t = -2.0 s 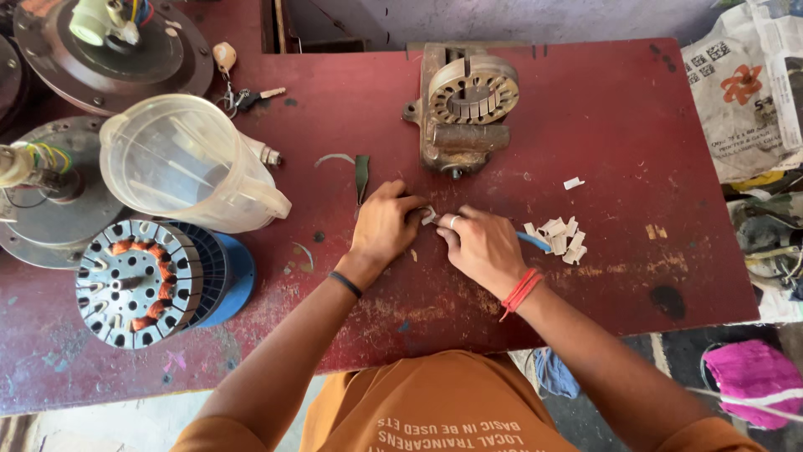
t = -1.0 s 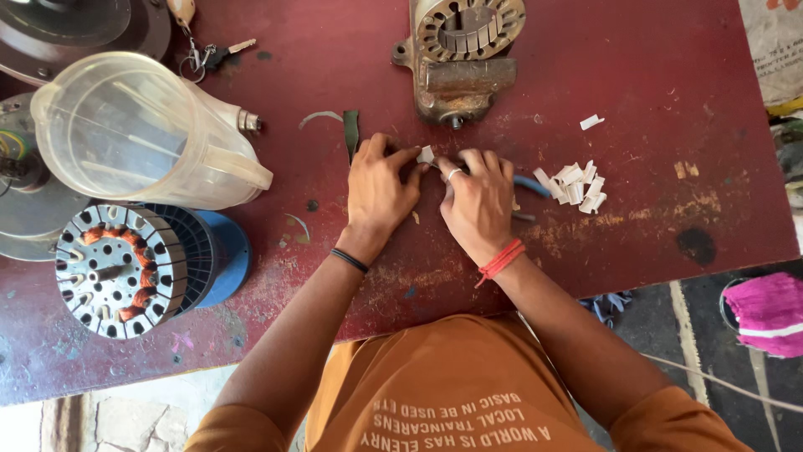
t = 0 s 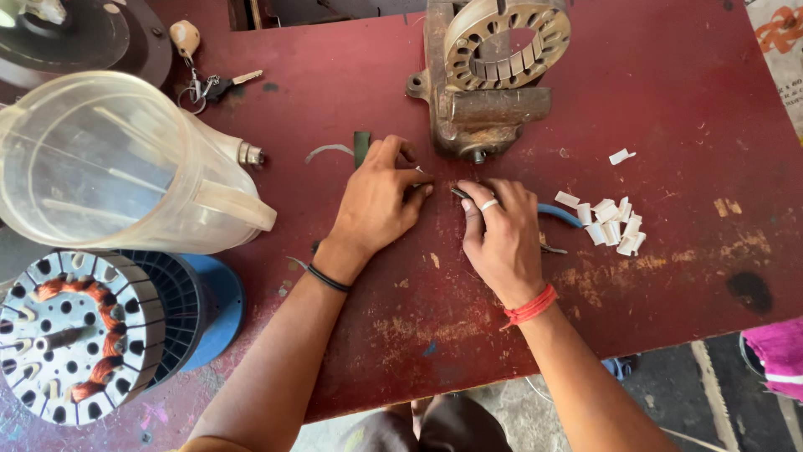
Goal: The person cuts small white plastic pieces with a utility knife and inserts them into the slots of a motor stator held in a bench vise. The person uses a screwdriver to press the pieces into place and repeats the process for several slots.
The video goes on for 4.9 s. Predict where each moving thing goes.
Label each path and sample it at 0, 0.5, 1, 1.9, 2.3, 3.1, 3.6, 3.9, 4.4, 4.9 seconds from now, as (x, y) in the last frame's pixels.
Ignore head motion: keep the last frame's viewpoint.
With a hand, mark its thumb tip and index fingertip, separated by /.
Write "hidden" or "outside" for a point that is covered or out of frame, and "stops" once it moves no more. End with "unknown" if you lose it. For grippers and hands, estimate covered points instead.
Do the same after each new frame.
small white plastic piece: (418, 169) (412, 186) (428, 177) (433, 180) (434, 179) (435, 183) (431, 182) (425, 180) (432, 192) (429, 191)
blue-handled needle-nose pliers: (537, 211) (543, 215) (562, 211) (559, 213) (543, 201) (545, 205) (551, 203) (518, 223) (549, 206) (540, 196)
right hand: (469, 202)/(465, 182) (462, 189)/(456, 173) (466, 190)/(462, 173) (457, 199)/(455, 190) (456, 205)/(446, 196) (453, 204)/(448, 198) (456, 191)/(455, 187) (494, 178)/(492, 166) (458, 203)/(452, 187) (455, 199)/(446, 191)

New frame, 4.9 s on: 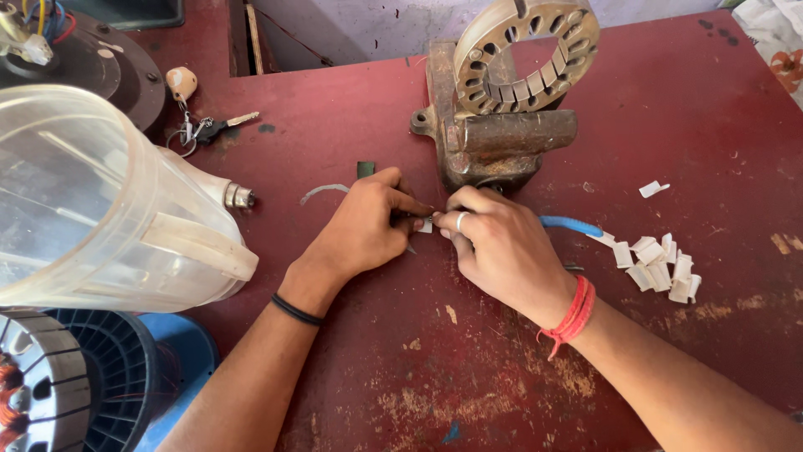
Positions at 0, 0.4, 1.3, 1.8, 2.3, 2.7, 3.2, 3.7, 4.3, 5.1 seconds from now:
small white plastic piece: (425, 226) (422, 221) (407, 197) (414, 170) (414, 168) (417, 174) (428, 183) (425, 186) (430, 180) (448, 157)
blue-handled needle-nose pliers: (545, 222) (537, 227) (505, 231) (596, 217) stops
pile of white plastic pieces: (656, 265) (656, 265) (656, 265) (656, 265) (656, 265) (656, 265) (656, 265) (656, 265) (664, 247) (761, 251)
left hand: (412, 227)/(430, 212) (404, 216)/(427, 204) (423, 204)/(425, 195) (405, 166)/(414, 149) (411, 173)/(417, 155) (412, 175)/(408, 173) (415, 184)/(418, 177) (416, 187)/(417, 180) (421, 183)/(420, 171) (441, 162)/(436, 149)
right hand: (453, 233)/(443, 225) (455, 245)/(439, 239) (472, 233)/(477, 222) (410, 196)/(411, 191) (420, 183)/(417, 172) (747, 124)/(720, 132) (460, 183)/(460, 188) (484, 173)/(477, 176) (597, 241)/(650, 210) (703, 252)/(706, 237)

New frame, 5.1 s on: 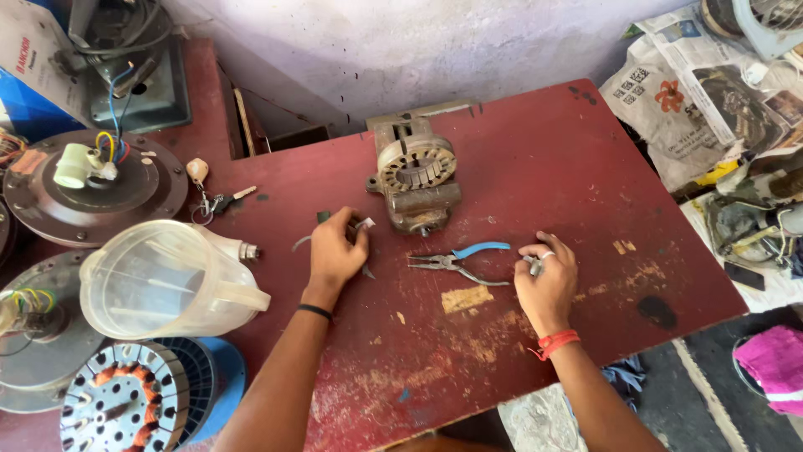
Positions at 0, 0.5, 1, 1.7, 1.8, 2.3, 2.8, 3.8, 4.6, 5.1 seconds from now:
small white plastic piece: (366, 223) (351, 218) (347, 233) (343, 239) (344, 238) (342, 239) (343, 239) (391, 241) (399, 218) (408, 187)
pile of white plastic pieces: (533, 264) (510, 295) (509, 274) (503, 279) (497, 278) (520, 287) (467, 325) (429, 298) stops
left hand: (363, 227)/(359, 219) (346, 220)/(342, 215) (345, 236)/(341, 234) (341, 241)/(337, 237) (340, 241)/(336, 237) (339, 241)/(334, 236) (341, 242)/(336, 235) (388, 248)/(386, 247) (390, 216)/(390, 211) (380, 197)/(343, 160)
right hand: (524, 262)/(524, 253) (486, 292)/(488, 290) (494, 284)/(521, 244) (483, 316)/(493, 241) (474, 321)/(481, 251) (499, 293)/(505, 283) (454, 334)/(457, 323) (417, 264)/(421, 235) (408, 236)/(404, 207) (412, 194)/(413, 186)

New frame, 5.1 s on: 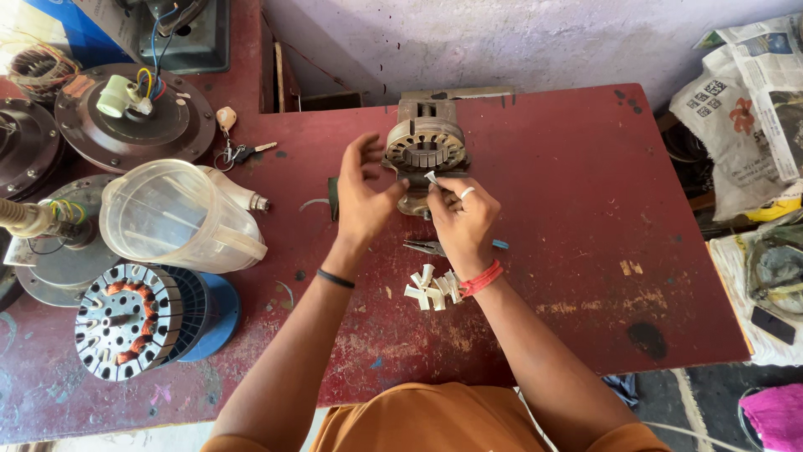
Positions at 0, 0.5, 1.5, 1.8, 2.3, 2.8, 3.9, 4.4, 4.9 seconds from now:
left hand: (403, 182)/(374, 139) (418, 171)/(407, 143) (425, 173)/(410, 149) (423, 169)/(405, 150) (419, 170)/(405, 145) (418, 172)/(406, 142) (427, 176)/(422, 144) (416, 168)/(414, 148) (412, 172)/(420, 142)
right hand: (434, 186)/(436, 178) (426, 183)/(435, 173) (429, 177)/(434, 176) (429, 185)/(431, 172) (428, 191)/(427, 168) (429, 180)/(439, 172) (436, 173)/(468, 150) (424, 170)/(459, 143) (431, 159)/(453, 151)

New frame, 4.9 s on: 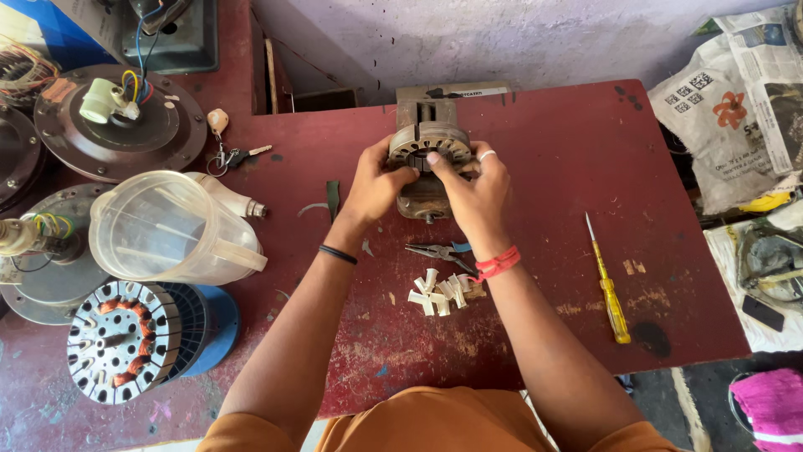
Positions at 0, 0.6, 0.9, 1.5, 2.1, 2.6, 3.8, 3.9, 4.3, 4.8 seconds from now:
slotted metal stator ring: (429, 149) (429, 150) (429, 149) (432, 145) (433, 148) (431, 147) (431, 147) (430, 148) (431, 145) (448, 140)
left hand: (413, 172)/(420, 141) (426, 162)/(429, 155) (429, 169)/(429, 159) (430, 154)/(432, 143) (430, 160)/(431, 141) (434, 175)/(430, 144) (426, 175)/(422, 145) (428, 174)/(424, 147) (419, 163)/(417, 137) (431, 152)/(414, 128)
right hand: (433, 159)/(455, 150) (438, 159)/(451, 152) (436, 165)/(455, 144) (427, 165)/(435, 165) (434, 174)/(458, 178) (441, 175)/(466, 119) (441, 177)/(454, 142) (441, 175)/(453, 146) (445, 165)/(452, 141) (459, 142)/(464, 145)

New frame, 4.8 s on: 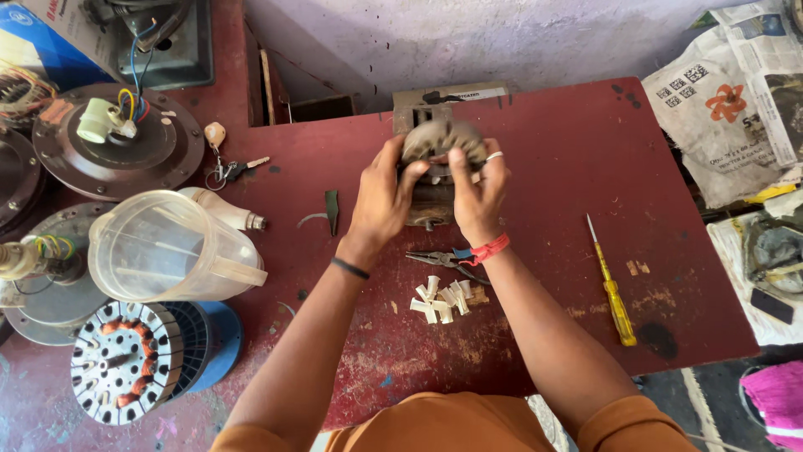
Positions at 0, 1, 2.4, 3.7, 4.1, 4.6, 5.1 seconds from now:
slotted metal stator ring: (443, 148) (433, 151) (430, 134) (426, 136) (426, 140) (430, 143) (437, 146)
left hand: (426, 160)/(408, 136) (427, 160)/(414, 123) (430, 158)/(410, 106) (395, 121)/(403, 103) (401, 124)/(405, 103) (402, 121)/(412, 108) (411, 115)/(424, 115)
right hand: (454, 150)/(459, 152) (445, 153)/(448, 137) (447, 161)/(449, 141) (444, 185)/(446, 152) (439, 187)/(438, 165) (459, 176)/(459, 152) (491, 263)/(486, 225)

